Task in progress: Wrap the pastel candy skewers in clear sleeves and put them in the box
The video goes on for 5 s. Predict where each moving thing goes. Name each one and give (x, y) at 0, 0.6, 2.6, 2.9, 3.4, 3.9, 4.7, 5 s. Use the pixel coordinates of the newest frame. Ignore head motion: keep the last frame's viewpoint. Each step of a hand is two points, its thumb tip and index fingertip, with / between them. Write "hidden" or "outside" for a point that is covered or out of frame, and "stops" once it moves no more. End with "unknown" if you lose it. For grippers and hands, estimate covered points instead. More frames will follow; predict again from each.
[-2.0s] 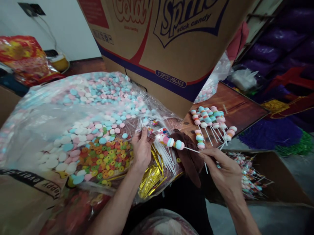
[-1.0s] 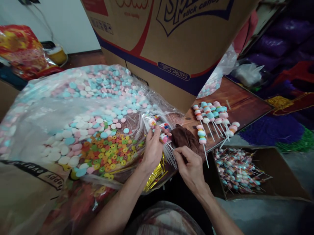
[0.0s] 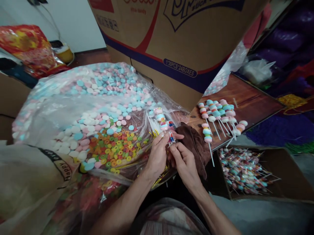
pastel candy skewer: (162, 123) (153, 119) (177, 129) (184, 130) (177, 126) (179, 125) (190, 145) (201, 147)
clear printed candy sleeve: (162, 123) (153, 118) (178, 126) (185, 128) (178, 124) (180, 121) (189, 145) (200, 145)
gold twist tie: hidden hidden (174, 142) (175, 141) (177, 140) (182, 140) (200, 153) (212, 171)
left hand: (171, 133)/(177, 135) (157, 125)/(157, 133) (174, 140)/(169, 144) (176, 138)/(178, 141) (177, 137)/(175, 140) (181, 138)/(179, 135) (199, 147)/(196, 165) (211, 160)/(211, 172)
right hand: (170, 146)/(170, 154) (170, 156)/(170, 162) (178, 142)/(179, 144) (180, 141)/(180, 144) (184, 142)/(175, 137) (183, 141)/(177, 141) (202, 154)/(198, 154) (215, 177)/(209, 170)

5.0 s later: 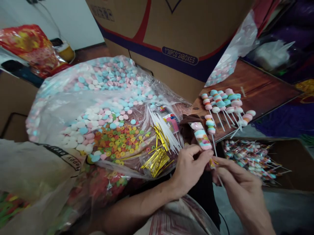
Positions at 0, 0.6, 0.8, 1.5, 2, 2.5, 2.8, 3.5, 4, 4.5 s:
clear printed candy sleeve: hidden hidden hidden hidden hidden (164, 112) (175, 117) (174, 116) (181, 119) (182, 119)
brown cloth: (189, 129) (189, 129) (189, 129) (194, 129) (185, 129) (184, 126) (195, 141) stops
left hand: (212, 150)/(212, 162) (165, 115)/(165, 113) (164, 113)/(164, 115) (187, 129)/(190, 126) (175, 113)/(174, 119) (165, 109)/(164, 112) (175, 115)/(175, 117) (168, 111)/(168, 112) (174, 113)/(170, 116) (174, 110)/(170, 112)

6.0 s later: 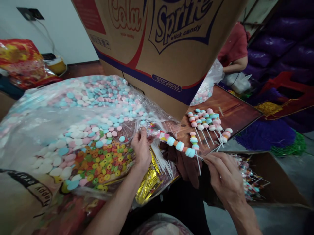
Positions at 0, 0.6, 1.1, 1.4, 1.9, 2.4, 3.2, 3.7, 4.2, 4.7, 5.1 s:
blue and orange candy skewer: (181, 146) (180, 146) (178, 148) (179, 148) (181, 146) (177, 148) (177, 150) (176, 152) (175, 148) (170, 147) (166, 147)
clear printed candy sleeve: (157, 134) (156, 136) (156, 136) (157, 136) (156, 136) (154, 136) (156, 137) (155, 138) (160, 139) (161, 141) (158, 140)
left hand: (145, 126)/(146, 130) (144, 127)/(146, 131) (142, 128)/(144, 135) (143, 128)/(144, 135) (140, 128)/(143, 135) (142, 128)/(145, 133) (141, 129)/(144, 135) (141, 129)/(143, 134) (145, 130)/(147, 133) (148, 128)/(152, 131) (156, 129)/(159, 134)
right hand: (208, 159)/(203, 158) (205, 161)/(201, 161) (204, 164)/(199, 163) (204, 164)/(200, 165) (203, 162)/(201, 165) (199, 165)/(195, 167) (197, 164)/(195, 171) (197, 167)/(196, 171) (198, 164)/(195, 166) (191, 161)/(188, 165) (186, 163)/(183, 166)

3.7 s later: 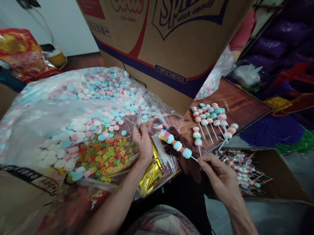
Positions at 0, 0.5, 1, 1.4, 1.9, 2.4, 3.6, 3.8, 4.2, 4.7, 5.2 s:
blue and orange candy skewer: (178, 146) (178, 143) (173, 141) (168, 141) (167, 143) (168, 143) (165, 141) (165, 140) (165, 135) (163, 127) (163, 122)
clear printed candy sleeve: (158, 132) (162, 133) (164, 135) (160, 134) (159, 135) (159, 137) (160, 132) (161, 130) (161, 128) (162, 126) (163, 123)
left hand: (143, 123)/(145, 128) (147, 124)/(149, 127) (150, 122)/(154, 125) (159, 123)/(161, 128) (157, 124)/(163, 131) (154, 124)/(164, 132) (157, 123)/(166, 129) (163, 124)/(168, 131) (166, 126)/(171, 132) (166, 127)/(172, 132) (172, 136)/(179, 138)
right hand: (201, 162)/(199, 166) (201, 160)/(198, 161) (194, 156)/(190, 160) (189, 158)/(186, 160) (188, 159)/(183, 158) (191, 158)/(186, 158) (176, 158)/(173, 163) (177, 156)/(174, 161) (174, 153)/(171, 155) (172, 155)/(170, 164) (170, 149)/(170, 160)

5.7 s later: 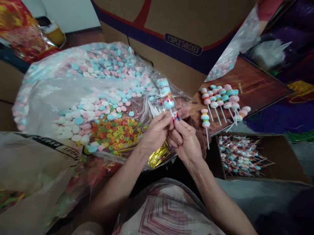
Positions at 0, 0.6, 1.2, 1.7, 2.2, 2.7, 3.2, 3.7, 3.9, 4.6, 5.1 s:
blue and orange candy skewer: (166, 95) (143, 96) (146, 96) (160, 106) (158, 106) (155, 105) (153, 105) (151, 105) (151, 104) (165, 100) (160, 102)
clear printed candy sleeve: (166, 97) (143, 94) (146, 95) (161, 105) (159, 105) (156, 104) (153, 104) (151, 103) (151, 103) (166, 99) (161, 100)
gold twist tie: hidden hidden hidden hidden hidden hidden hidden hidden (160, 128) (157, 113) (154, 113)
left hand: (176, 113)/(178, 111) (142, 107)/(149, 108) (148, 108)/(144, 111) (157, 115)/(153, 116) (157, 116)/(152, 116) (155, 116)/(151, 116) (153, 115)/(149, 116) (152, 115)/(147, 115) (152, 115)/(147, 115) (165, 115)/(161, 115) (156, 112)/(155, 115)
right hand: (175, 118)/(173, 128) (166, 136)/(163, 137) (161, 136)/(160, 137) (166, 125)/(166, 128) (163, 131)/(159, 133) (169, 129)/(167, 132) (168, 128)/(168, 127) (162, 127)/(161, 130) (163, 126)/(161, 129) (169, 116)/(171, 117) (162, 120)/(161, 117)

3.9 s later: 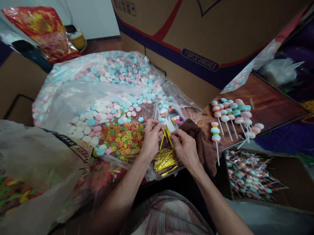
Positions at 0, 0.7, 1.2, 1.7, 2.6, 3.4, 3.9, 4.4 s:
blue and orange candy skewer: (163, 113) (180, 111) (173, 112) (188, 121) (188, 119) (196, 121) hidden hidden
clear printed candy sleeve: (164, 112) (180, 110) (175, 111) (189, 119) (189, 118) (195, 120) hidden hidden
gold twist tie: (169, 137) (170, 123) (166, 122) (181, 136) (187, 137) (201, 146) hidden hidden
clear printed candy sleeve: hidden hidden hidden hidden hidden hidden (175, 115) (185, 122)
left hand: (164, 124)/(158, 123) (178, 126)/(173, 126) (169, 122)/(167, 125) (182, 133)/(174, 138) (188, 131)/(183, 133) (207, 138)/(207, 147) (174, 112)/(174, 112) (186, 118)/(181, 119)
right hand: (173, 136)/(170, 139) (181, 127)/(183, 128) (173, 130)/(173, 127) (182, 135)/(185, 137) (191, 137)/(184, 133) (204, 145)/(196, 149) (266, 154)/(251, 149) (188, 122)/(188, 127)

